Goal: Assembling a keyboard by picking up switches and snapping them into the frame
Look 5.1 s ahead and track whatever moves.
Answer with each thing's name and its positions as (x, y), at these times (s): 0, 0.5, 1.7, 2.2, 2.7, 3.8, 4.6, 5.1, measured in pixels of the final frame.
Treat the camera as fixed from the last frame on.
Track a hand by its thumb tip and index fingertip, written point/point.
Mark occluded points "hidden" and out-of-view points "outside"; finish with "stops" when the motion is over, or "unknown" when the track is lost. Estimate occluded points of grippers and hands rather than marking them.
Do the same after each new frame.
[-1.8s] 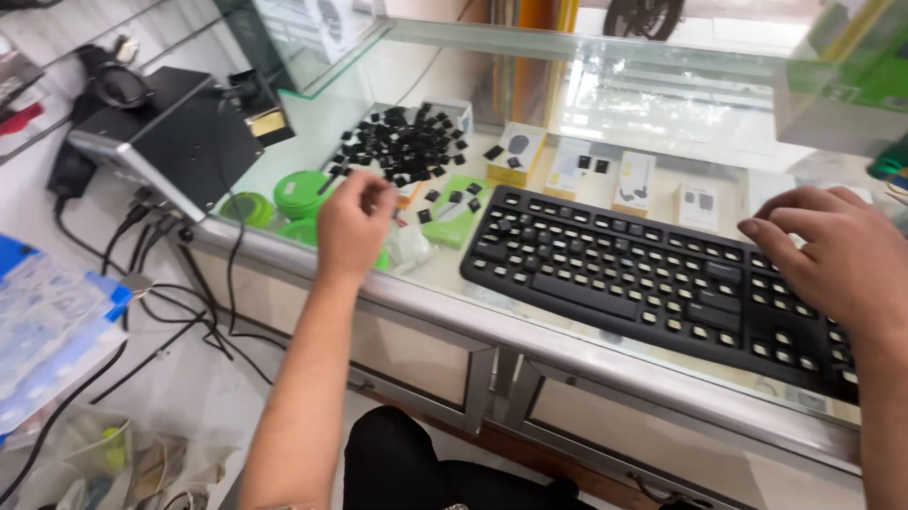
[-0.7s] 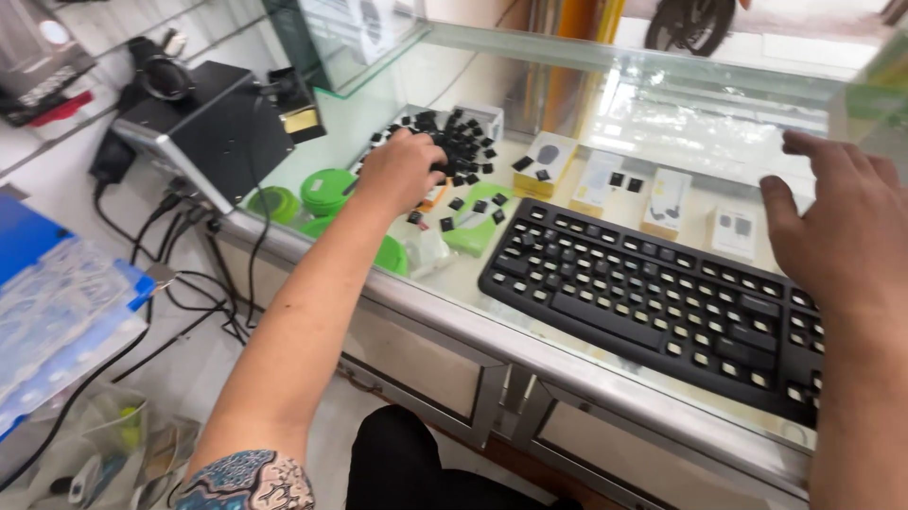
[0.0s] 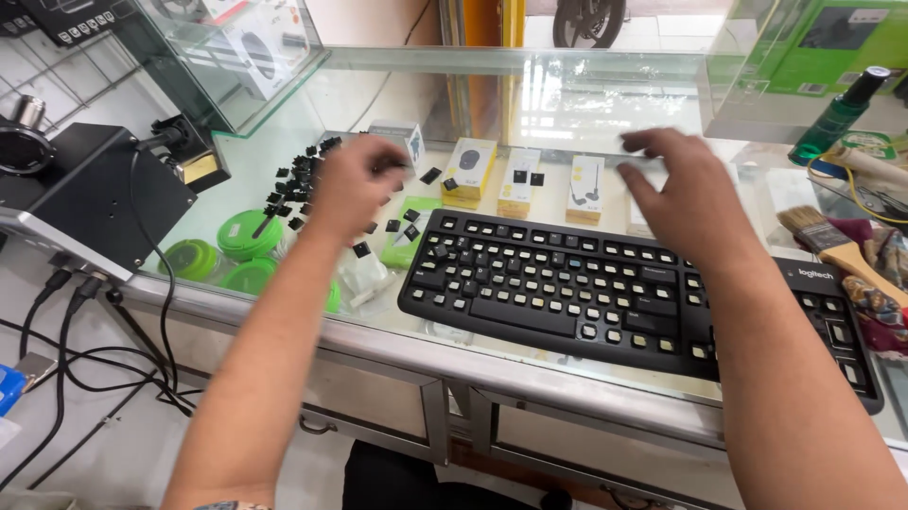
wide black keycap: (386, 162) (547, 215) (542, 224) (542, 224) (546, 215) (432, 280) (425, 281) (439, 291)
left hand: (411, 174)/(408, 161) (535, 219)/(544, 192) (547, 240)/(539, 206) (539, 237)/(541, 209) (531, 217)/(538, 212) (420, 294)/(426, 282) (404, 292)/(409, 294) (429, 301)/(432, 300)
right hand: (622, 169)/(622, 140) (557, 238)/(549, 202) (555, 233)/(547, 165) (555, 229)/(550, 158) (548, 230)/(539, 206) (555, 244)/(548, 213) (552, 264)/(542, 227) (552, 266)/(541, 229)

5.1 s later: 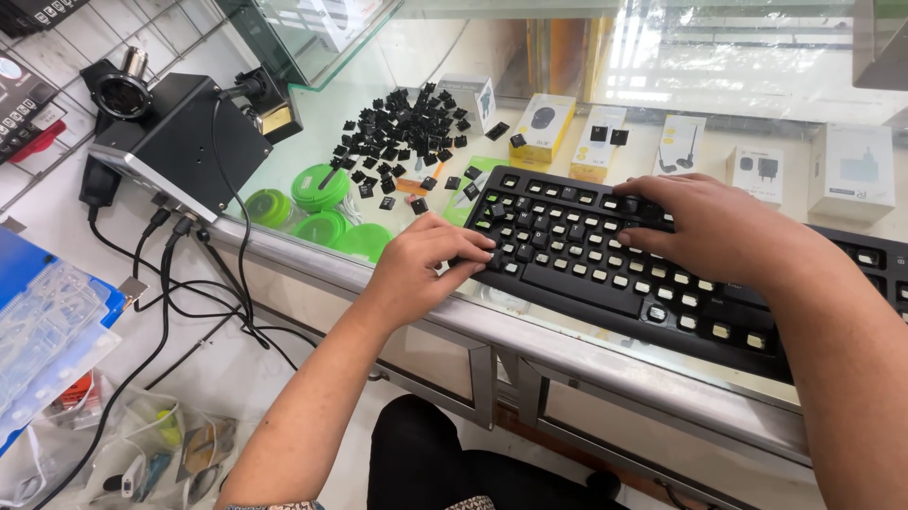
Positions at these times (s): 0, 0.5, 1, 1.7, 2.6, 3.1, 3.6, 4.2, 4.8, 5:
wide black keycap: (495, 254) (500, 251) (501, 251) (500, 251) (502, 253) (487, 235) stops
small black keycap: hidden hidden hidden hidden hidden hidden hidden (346, 177) (334, 168) (366, 157)
left hand: (483, 262)/(486, 262) (483, 261)/(492, 263) (490, 263)/(487, 261) (488, 257)/(491, 258) (479, 260)/(493, 264) (413, 238)/(423, 223) (352, 184)/(366, 174) (344, 170)/(356, 168) (345, 172)/(347, 170) (362, 160)/(375, 147)

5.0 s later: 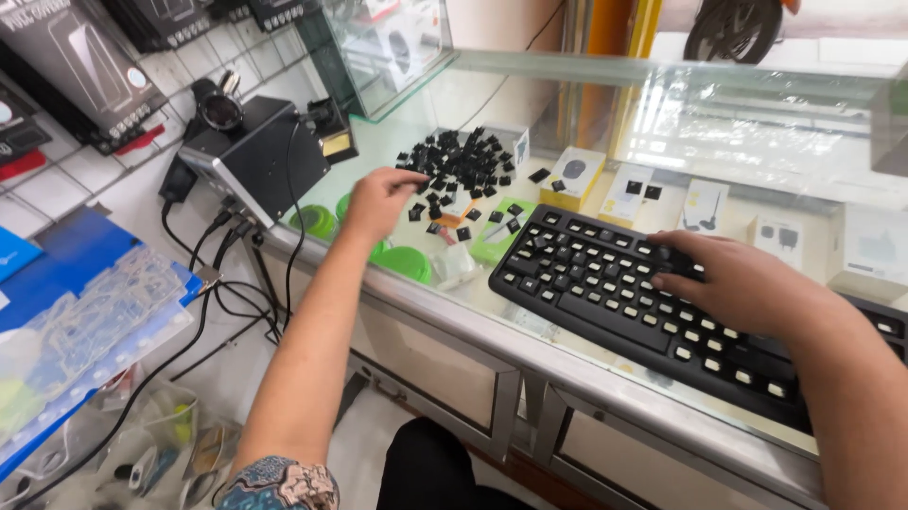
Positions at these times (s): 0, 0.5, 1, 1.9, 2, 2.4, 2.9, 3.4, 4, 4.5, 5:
small black keycap: (421, 184) (606, 188) (593, 182) stops
wide black keycap: (539, 174) hidden hidden (548, 174) (549, 177) (551, 178) (554, 177) (554, 177) (542, 205) (510, 229) (521, 246)
left hand: (413, 187)/(426, 178) (610, 180)/(618, 188) (563, 186)/(571, 185) (544, 171)/(547, 172) (545, 173)/(549, 175) (549, 166)/(550, 170) (507, 181)/(507, 177) (522, 173)/(527, 172) (532, 208)/(529, 210) (498, 221)/(507, 219) (511, 236)/(512, 236)
right hand: (656, 279)/(651, 241) (657, 281)/(652, 243) (660, 284)/(656, 250) (660, 282)/(656, 247) (660, 281)/(656, 246) (661, 283)/(657, 247) (665, 285)/(658, 250) (663, 283)/(658, 250) (679, 263)/(669, 232) (581, 291)/(571, 273) (542, 249)/(546, 234)

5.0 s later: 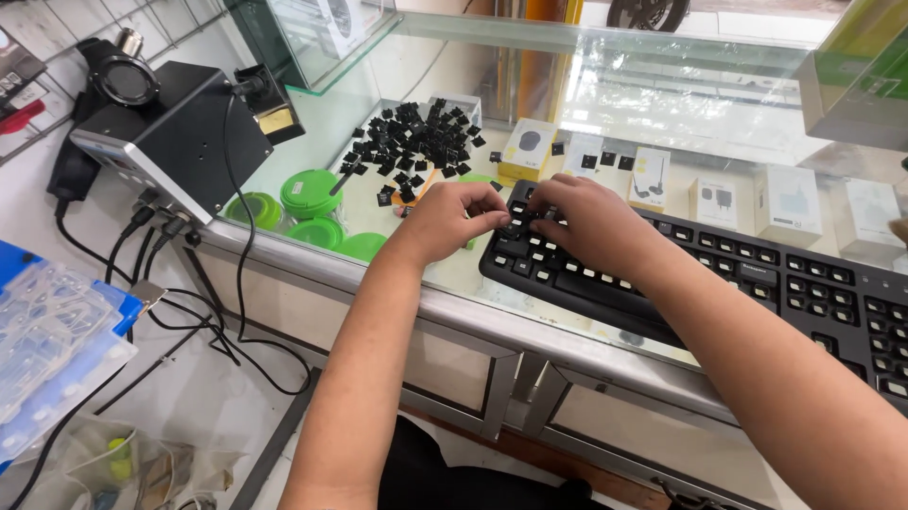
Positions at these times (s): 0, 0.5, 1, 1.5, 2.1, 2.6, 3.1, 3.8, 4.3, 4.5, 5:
small black keycap: hidden (558, 205) (561, 204) (562, 203) (563, 203) (585, 187) (605, 172) (620, 180) (632, 188) (632, 188) hidden
left hand: (505, 217)/(505, 218) (495, 237)/(513, 216) (513, 224)/(519, 221) (512, 232)/(516, 228) (509, 231)/(510, 235) (516, 230)/(518, 231) (510, 232)/(515, 220) (494, 214)/(513, 221) (492, 230)/(510, 233) (498, 240)/(512, 241) (476, 188)/(492, 180)
right hand: (534, 229)/(538, 212) (556, 215)/(557, 202) (563, 215)/(562, 200) (570, 212)/(564, 205) (571, 211)/(565, 205) (573, 195)/(570, 191) (612, 183)/(601, 175) (614, 185)/(606, 176) (554, 233)/(526, 235) (548, 242)/(526, 245) (598, 194)/(577, 189)

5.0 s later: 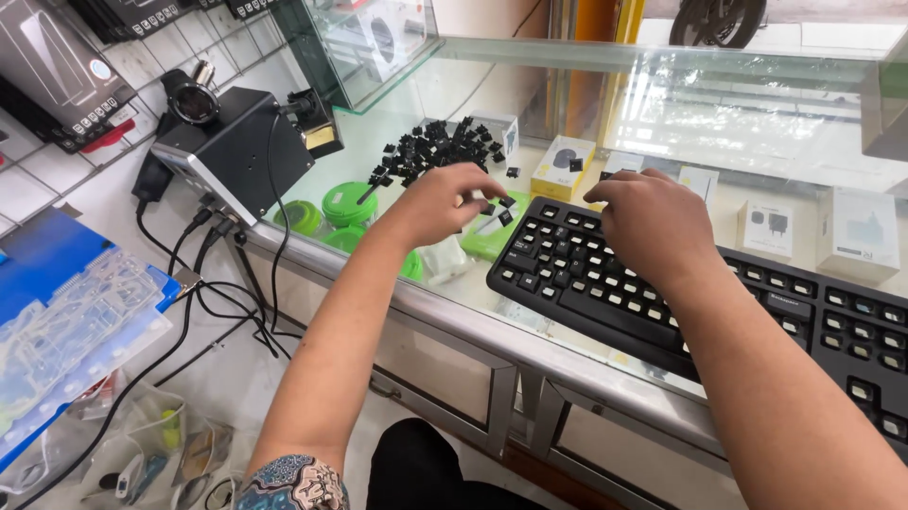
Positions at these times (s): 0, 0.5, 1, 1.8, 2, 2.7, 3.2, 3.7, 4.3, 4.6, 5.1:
black keycap: hidden hidden (472, 157) (527, 192) (509, 261) (514, 273) stops
left hand: (484, 202)/(501, 195) (466, 167)/(478, 164) (470, 146)/(476, 150) (531, 206)/(539, 198) (503, 253)/(509, 254) (503, 268)/(516, 267) (506, 274)/(515, 274) (508, 275)/(511, 279) (508, 272)/(512, 272) (509, 274)/(513, 275) (504, 274)/(504, 285)
right hand: (610, 211)/(591, 206) (624, 208)/(605, 199) (623, 213)/(604, 202) (605, 215)/(595, 207) (598, 215)/(589, 207) (597, 218)/(588, 209) (596, 221)/(589, 215) (594, 236)/(586, 219) stops

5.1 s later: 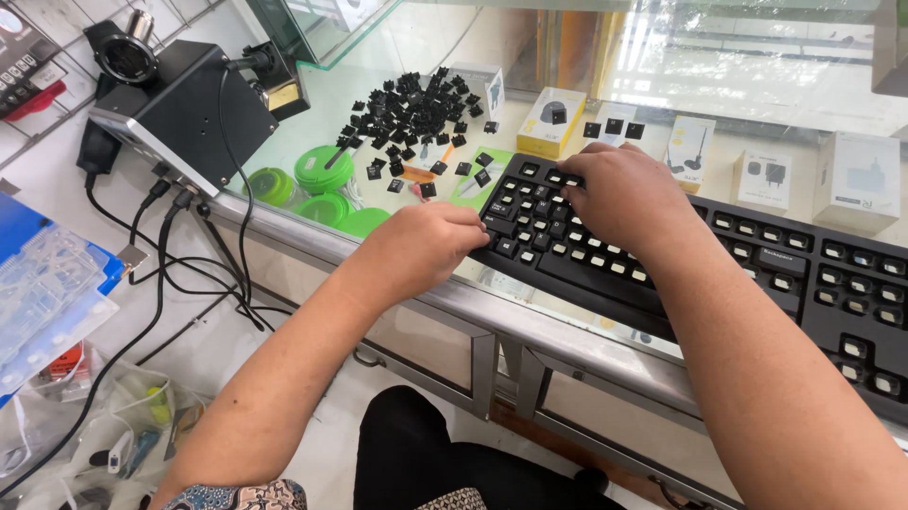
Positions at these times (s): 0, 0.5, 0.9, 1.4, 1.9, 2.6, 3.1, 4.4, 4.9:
small black keycap: hidden hidden hidden hidden hidden (407, 139) (412, 144) (650, 125) (676, 169)
left hand: (475, 237)/(475, 249) (465, 235)/(470, 248) (427, 220)/(435, 214) (429, 220)/(438, 225) (367, 162)/(380, 147) (390, 141)/(402, 145) (402, 137)/(411, 147) (654, 129)/(649, 111) (595, 124)/(597, 119)
right hand: (569, 191)/(561, 175) (571, 190)/(563, 171) (542, 215)/(512, 213) (542, 221)/(506, 220) (574, 178)/(537, 174) (630, 154)/(589, 136) (627, 153)/(590, 137) (655, 150)/(650, 114) (680, 179)/(672, 170)

